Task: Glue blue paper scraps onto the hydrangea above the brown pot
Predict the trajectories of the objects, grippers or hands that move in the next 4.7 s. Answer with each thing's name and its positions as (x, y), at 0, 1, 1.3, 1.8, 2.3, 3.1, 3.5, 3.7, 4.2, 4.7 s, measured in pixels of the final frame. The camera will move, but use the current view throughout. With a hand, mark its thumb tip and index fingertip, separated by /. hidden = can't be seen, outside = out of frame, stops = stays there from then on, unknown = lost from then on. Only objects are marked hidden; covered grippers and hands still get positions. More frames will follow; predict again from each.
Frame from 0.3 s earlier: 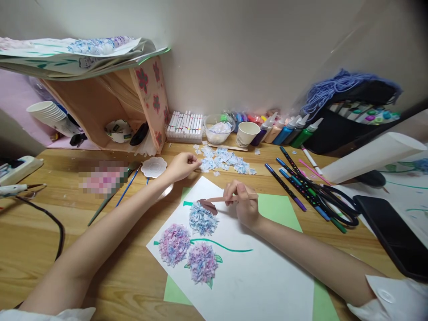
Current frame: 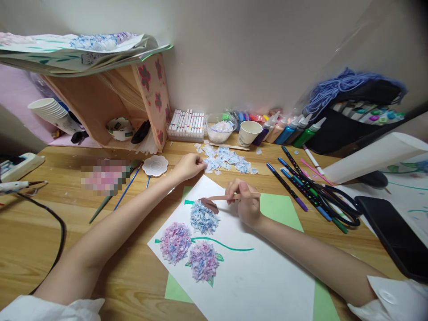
wooden craft stick: (233, 197) (235, 193) (230, 193) (224, 194) (218, 203) (233, 196) stops
blue paper scrap: (205, 164) (201, 195) (200, 200) (199, 203) hidden hidden hidden hidden hidden hidden
left hand: (208, 165)/(203, 170) (199, 193)/(197, 195) (198, 199)/(195, 201) (197, 200)/(194, 201) (196, 194)/(195, 197) (200, 167)/(196, 169) (200, 167)/(195, 171) (204, 163)/(201, 166) (217, 165)/(214, 166) (209, 162)/(208, 161)
right hand: (241, 182)/(230, 200) (246, 179)/(233, 197) (237, 178)/(226, 197) (227, 180)/(221, 197) (223, 192)/(220, 208) (240, 180)/(231, 200) stops

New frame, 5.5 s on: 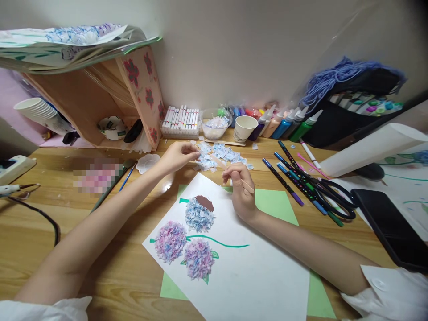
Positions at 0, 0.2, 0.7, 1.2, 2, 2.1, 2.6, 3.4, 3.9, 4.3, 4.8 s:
wooden craft stick: (239, 179) (239, 179) (231, 172) (225, 178) (234, 196) (232, 195) (227, 197) (234, 186) (234, 187) (231, 187) (225, 194)
blue paper scrap: (200, 152) (200, 151) (212, 181) (208, 183) (204, 204) (204, 205) (203, 206) hidden hidden hidden hidden
blue paper scrap: hidden hidden hidden hidden hidden hidden hidden hidden (203, 165) (199, 194) (201, 201)
left hand: (202, 154)/(200, 156) (201, 152)/(198, 154) (214, 181)/(209, 185) (208, 182)/(205, 185) (201, 201)/(200, 204) (202, 202)/(201, 205) (205, 202)/(200, 204) (200, 166)/(197, 167) (203, 164)/(200, 167) (199, 191)/(197, 193) (201, 200)/(198, 201)
right hand: (235, 171)/(225, 176) (235, 171)/(224, 177) (220, 175)/(220, 175) (211, 184)/(220, 184) (240, 174)/(229, 201) (238, 175)/(228, 201) (230, 178)/(222, 205) (245, 164)/(233, 190) (244, 166)/(234, 191) (238, 167)/(228, 190) (227, 177)/(221, 201)

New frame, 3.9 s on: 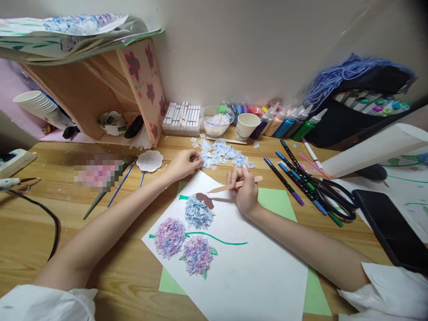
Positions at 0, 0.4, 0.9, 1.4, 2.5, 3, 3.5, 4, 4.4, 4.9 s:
wooden craft stick: (235, 185) (231, 185) (225, 192) (226, 192) (227, 194) (228, 196) (232, 184) (229, 188) (223, 191) (221, 190)
blue paper scrap: (203, 162) (199, 191) (201, 198) (201, 200) (201, 201) hidden hidden hidden hidden hidden
blue paper scrap: hidden hidden hidden hidden hidden hidden (198, 165) (199, 195) (196, 198) hidden
left hand: (204, 161)/(201, 164) (199, 188)/(197, 190) (200, 197)/(198, 198) (201, 198)/(198, 200) (202, 199)/(199, 200) (198, 172)/(195, 175) (199, 166)/(194, 168) (197, 197)/(193, 197) (197, 198)/(194, 198) (197, 179)/(193, 181)
right hand: (245, 164)/(234, 189) (239, 165)/(228, 188) (227, 175)/(221, 198) (229, 174)/(222, 198) (229, 178)/(221, 201) (230, 176)/(225, 201) (240, 165)/(230, 188) (235, 168)/(226, 192) (225, 173)/(219, 195) (220, 173)/(217, 196)

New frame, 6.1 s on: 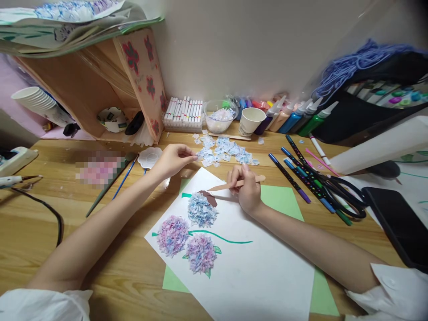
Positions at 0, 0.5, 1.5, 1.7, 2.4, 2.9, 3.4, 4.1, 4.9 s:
wooden craft stick: (237, 184) (232, 182) (224, 186) (225, 187) (229, 182) (252, 180) (318, 221) (300, 232) (269, 220)
white sheet with hydrangea picture: (232, 258) (232, 258) (232, 258) (232, 258) (232, 258) (233, 265) (211, 248) (188, 230) (188, 230)
blue paper scrap: (199, 156) (202, 191) (198, 193) (198, 193) hidden hidden hidden hidden hidden
left hand: (201, 158)/(196, 159) (201, 188)/(201, 191) (194, 190)/(197, 194) (194, 189)/(197, 194) (181, 189)/(187, 193) (171, 210)/(169, 210) unknown
right hand: (244, 163)/(234, 188) (238, 161)/(229, 185) (221, 169)/(218, 189) (225, 168)/(220, 189) (233, 163)/(225, 185) (264, 160)/(249, 180) (340, 202)/(315, 222) (304, 208)/(287, 229) (269, 194)/(266, 221)

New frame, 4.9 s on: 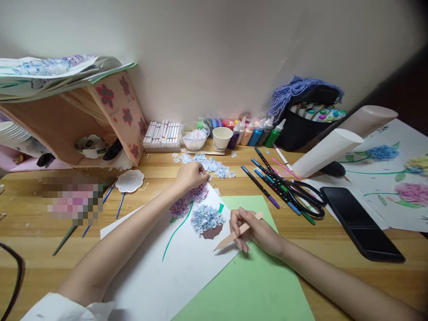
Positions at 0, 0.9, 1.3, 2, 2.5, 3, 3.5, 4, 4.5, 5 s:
wooden craft stick: (239, 232) (249, 226) (240, 226) (243, 226) (250, 228) (243, 229) (229, 221) (213, 212) (230, 214) (217, 214)
blue paper scrap: (209, 176) (214, 232) (206, 209) (209, 215) (213, 216) hidden hidden hidden hidden hidden
left hand: (209, 176)/(204, 177) (211, 232)/(205, 233) (208, 207)/(198, 203) (212, 214)/(204, 202) (211, 214)/(208, 203) (201, 195)/(199, 198) (178, 196)/(181, 205) (176, 196)/(180, 205) stops
right hand: (237, 207)/(237, 233) (246, 213)/(242, 229) (237, 220)/(234, 232) (241, 217)/(237, 232) (250, 218)/(243, 234) (238, 220)/(234, 234) (221, 212)/(227, 230) (199, 201)/(214, 220) (225, 196)/(227, 221) (204, 201)/(214, 221)

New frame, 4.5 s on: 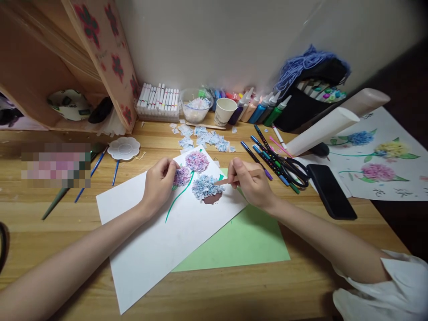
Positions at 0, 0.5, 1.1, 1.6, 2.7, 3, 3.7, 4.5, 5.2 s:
wooden craft stick: (237, 177) (223, 178) (249, 134) (235, 139) (252, 147) (252, 152) (258, 152) (232, 193) (239, 217)
blue paper scrap: hidden hidden hidden hidden hidden hidden (237, 160) (209, 207) (206, 202)
left hand: (175, 163)/(178, 172) (176, 163)/(178, 173) (175, 163)/(177, 174) (175, 164)/(176, 174) (178, 165)/(178, 175) (179, 166)/(179, 176) (179, 167)/(179, 176) (205, 209)/(203, 212) (200, 203)/(196, 209)
right hand: (235, 160)/(232, 185) (211, 165)/(218, 186) (241, 136)/(234, 140) (230, 152)/(226, 153) (240, 159)/(243, 164) (242, 164)/(246, 165) (239, 161)/(252, 164) (216, 207)/(228, 208) (243, 215)/(231, 230)

